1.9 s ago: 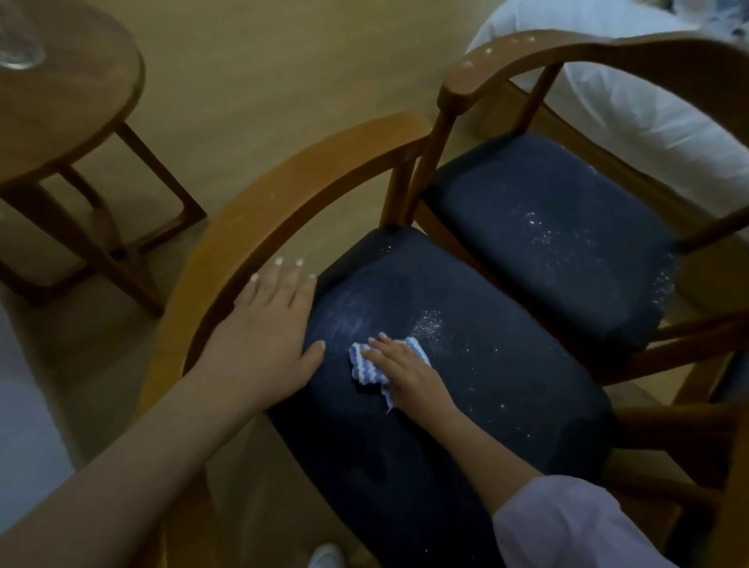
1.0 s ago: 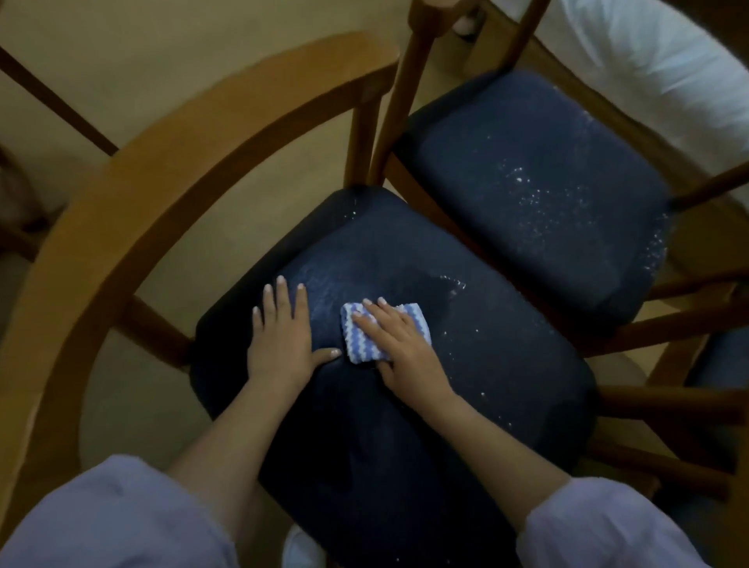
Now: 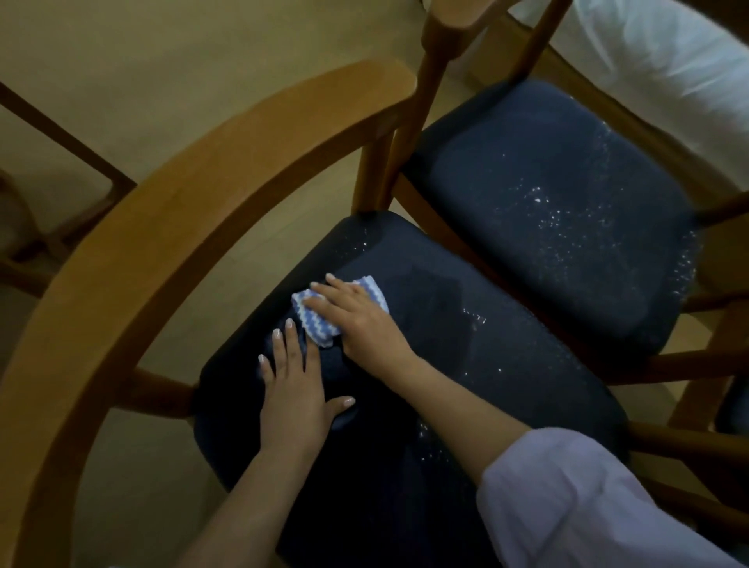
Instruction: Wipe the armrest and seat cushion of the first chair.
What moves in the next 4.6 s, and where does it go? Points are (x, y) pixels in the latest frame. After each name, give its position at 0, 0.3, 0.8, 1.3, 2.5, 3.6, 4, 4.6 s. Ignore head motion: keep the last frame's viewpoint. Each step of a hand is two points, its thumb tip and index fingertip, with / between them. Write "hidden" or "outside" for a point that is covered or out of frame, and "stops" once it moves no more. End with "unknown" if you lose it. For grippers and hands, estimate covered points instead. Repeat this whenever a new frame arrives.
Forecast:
blue and white striped cloth: (334, 308) (350, 272) (354, 260) (355, 236) (468, 269) (448, 336) (441, 349) (475, 316)
right hand: (348, 329)/(311, 296) (363, 285)/(331, 254) (363, 276)/(337, 247) (365, 245)/(338, 217) (478, 280)/(463, 251) (461, 352)/(432, 318) (459, 353)/(422, 335) (495, 338)/(464, 295)

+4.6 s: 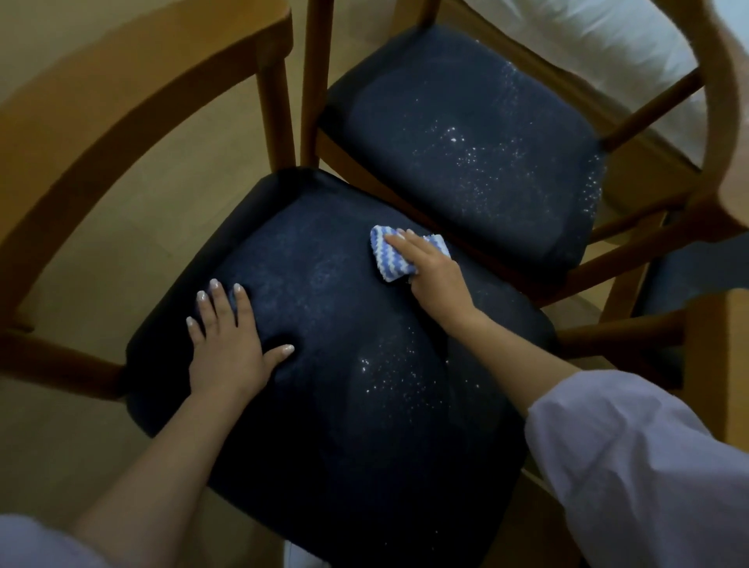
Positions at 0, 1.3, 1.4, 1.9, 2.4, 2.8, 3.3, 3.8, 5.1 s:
blue and white striped cloth: (404, 253) (473, 254) (480, 254) (462, 293) (366, 422) (364, 415) (372, 367) (392, 346) (395, 358)
left hand: (291, 338)/(232, 281) (290, 343)/(234, 284) (290, 343)/(233, 284) (290, 342)/(233, 284) (292, 344)/(234, 285) (291, 344)/(233, 285) (291, 345)/(234, 286) (291, 345)/(234, 286) (297, 356)/(243, 310)
right hand: (426, 271)/(390, 234) (495, 278)/(477, 237) (501, 276)/(484, 238) (482, 317)/(464, 275) (382, 437)/(345, 407) (332, 449)/(325, 387) (389, 364)/(348, 345) (410, 356)/(373, 319) (421, 357)/(371, 341)

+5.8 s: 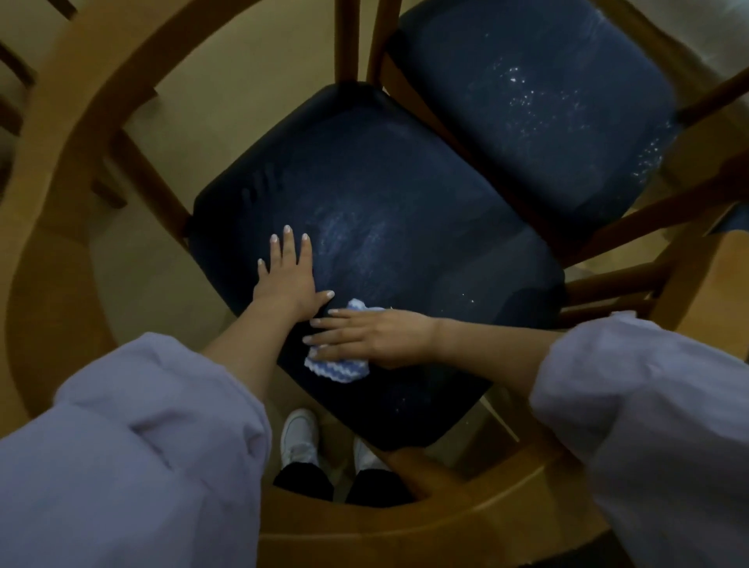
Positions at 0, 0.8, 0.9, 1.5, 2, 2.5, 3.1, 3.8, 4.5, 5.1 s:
blue and white striped cloth: (343, 348) (378, 396) (365, 386) (349, 352) (379, 405) (385, 377) (455, 243) (438, 291) (484, 330) (544, 308)
left hand: (331, 292)/(302, 232) (330, 295)/(302, 233) (329, 296)/(302, 234) (330, 296)/(302, 234) (329, 298)/(301, 235) (329, 298)/(302, 236) (330, 296)/(303, 235) (339, 291)/(308, 226) (351, 262)/(337, 217) (357, 258)/(337, 228)
right hand: (355, 350)/(313, 345) (389, 396)/(344, 395) (378, 383)/(335, 368) (367, 368)/(323, 357) (397, 402)/(353, 426) (403, 385)/(366, 403) (485, 263)/(443, 228) (434, 322)/(430, 258) (460, 331)/(499, 307) (527, 311)/(582, 296)

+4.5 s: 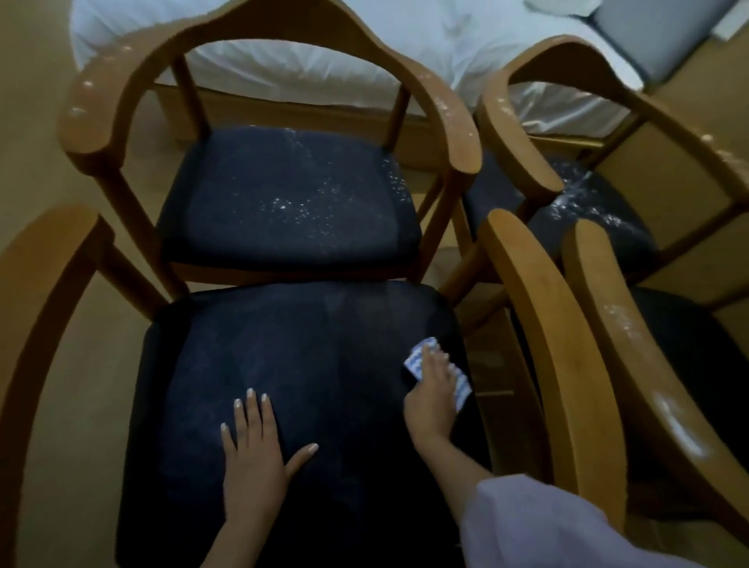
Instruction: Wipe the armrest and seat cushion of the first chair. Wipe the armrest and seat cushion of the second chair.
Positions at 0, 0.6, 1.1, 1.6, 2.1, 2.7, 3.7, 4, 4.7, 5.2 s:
blue and white striped cloth: (435, 372) (447, 322) (409, 311) (439, 293) (419, 292) (268, 307) (422, 310) (365, 328) (413, 331) (619, 298)
left hand: (314, 438)/(261, 415) (316, 430)/(267, 422) (316, 427)/(267, 419) (321, 423)/(271, 402) (316, 422)/(267, 382) (310, 419)/(274, 383) (315, 426)/(267, 396) (316, 427)/(268, 403) (350, 406)/(317, 379) (403, 308)/(322, 249)
right hand: (425, 390)/(426, 349) (442, 334)/(457, 296) (399, 323)/(405, 285) (431, 304)/(427, 268) (409, 295)/(412, 263) (261, 316)/(243, 293) (421, 324)/(406, 294) (362, 346)/(345, 314) (421, 304)/(411, 274) (635, 219)/(586, 229)

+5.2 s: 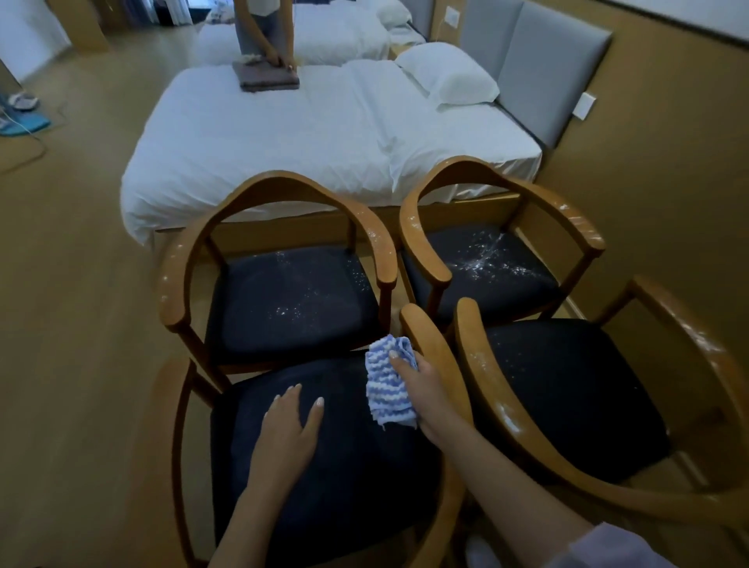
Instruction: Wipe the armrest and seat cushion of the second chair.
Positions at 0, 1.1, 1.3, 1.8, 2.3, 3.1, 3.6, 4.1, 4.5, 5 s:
blue and white striped cloth: (391, 381) (673, 346) (687, 355) (668, 372) (680, 352) (651, 364) (590, 363) (525, 397) (531, 419) (480, 338)
left hand: (318, 399)/(296, 378) (579, 358)/(526, 334) (575, 359)/(523, 334) (552, 369)/(502, 343) (588, 377)/(538, 360) (621, 447)/(569, 451) (578, 440)/(535, 444) (543, 440)/(504, 448) (539, 441)/(498, 447) (546, 443)/(506, 452)
right hand: (388, 356)/(384, 355) (668, 341)/(657, 320) (680, 350)/(671, 325) (663, 365)/(656, 342) (681, 337)/(666, 330) (653, 339)/(633, 344) (584, 347)/(576, 350) (530, 398)/(511, 392) (542, 434)/(512, 435) (479, 350)/(461, 341)

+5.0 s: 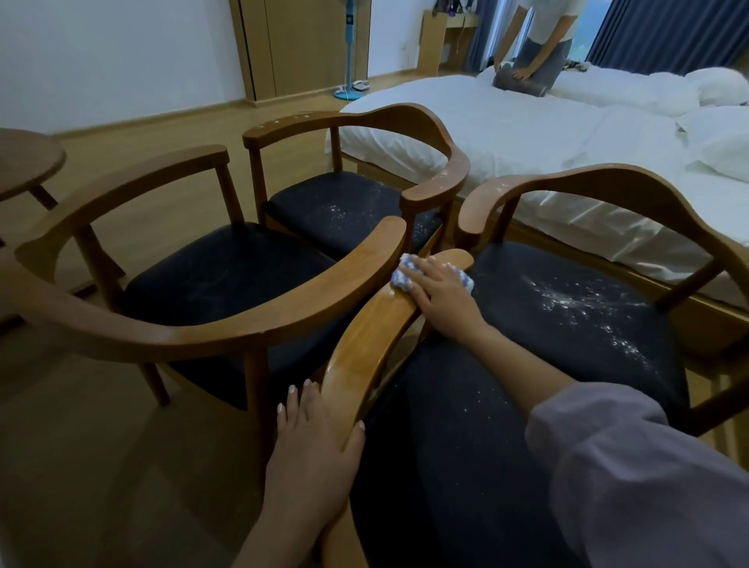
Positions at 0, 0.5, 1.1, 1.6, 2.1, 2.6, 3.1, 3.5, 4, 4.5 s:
blue and white striped cloth: (428, 276) (459, 258) (381, 330) (425, 276) (433, 277) (374, 332) (382, 321) (351, 404) (325, 530) outside
left hand: (358, 412)/(307, 368) (358, 412)/(305, 368) (360, 412)/(307, 368) (358, 405)/(302, 364) (360, 408)/(305, 365) (359, 407)/(304, 363) (352, 407)/(297, 368) (250, 492)/(200, 468) outside outside
right hand: (412, 282)/(403, 262) (444, 257)/(442, 241) (361, 349)/(347, 316) (415, 286)/(412, 261) (419, 288)/(417, 263) (360, 354)/(353, 319) (365, 336)/(354, 307) (342, 440)/(307, 410) (325, 546)/(283, 520) outside

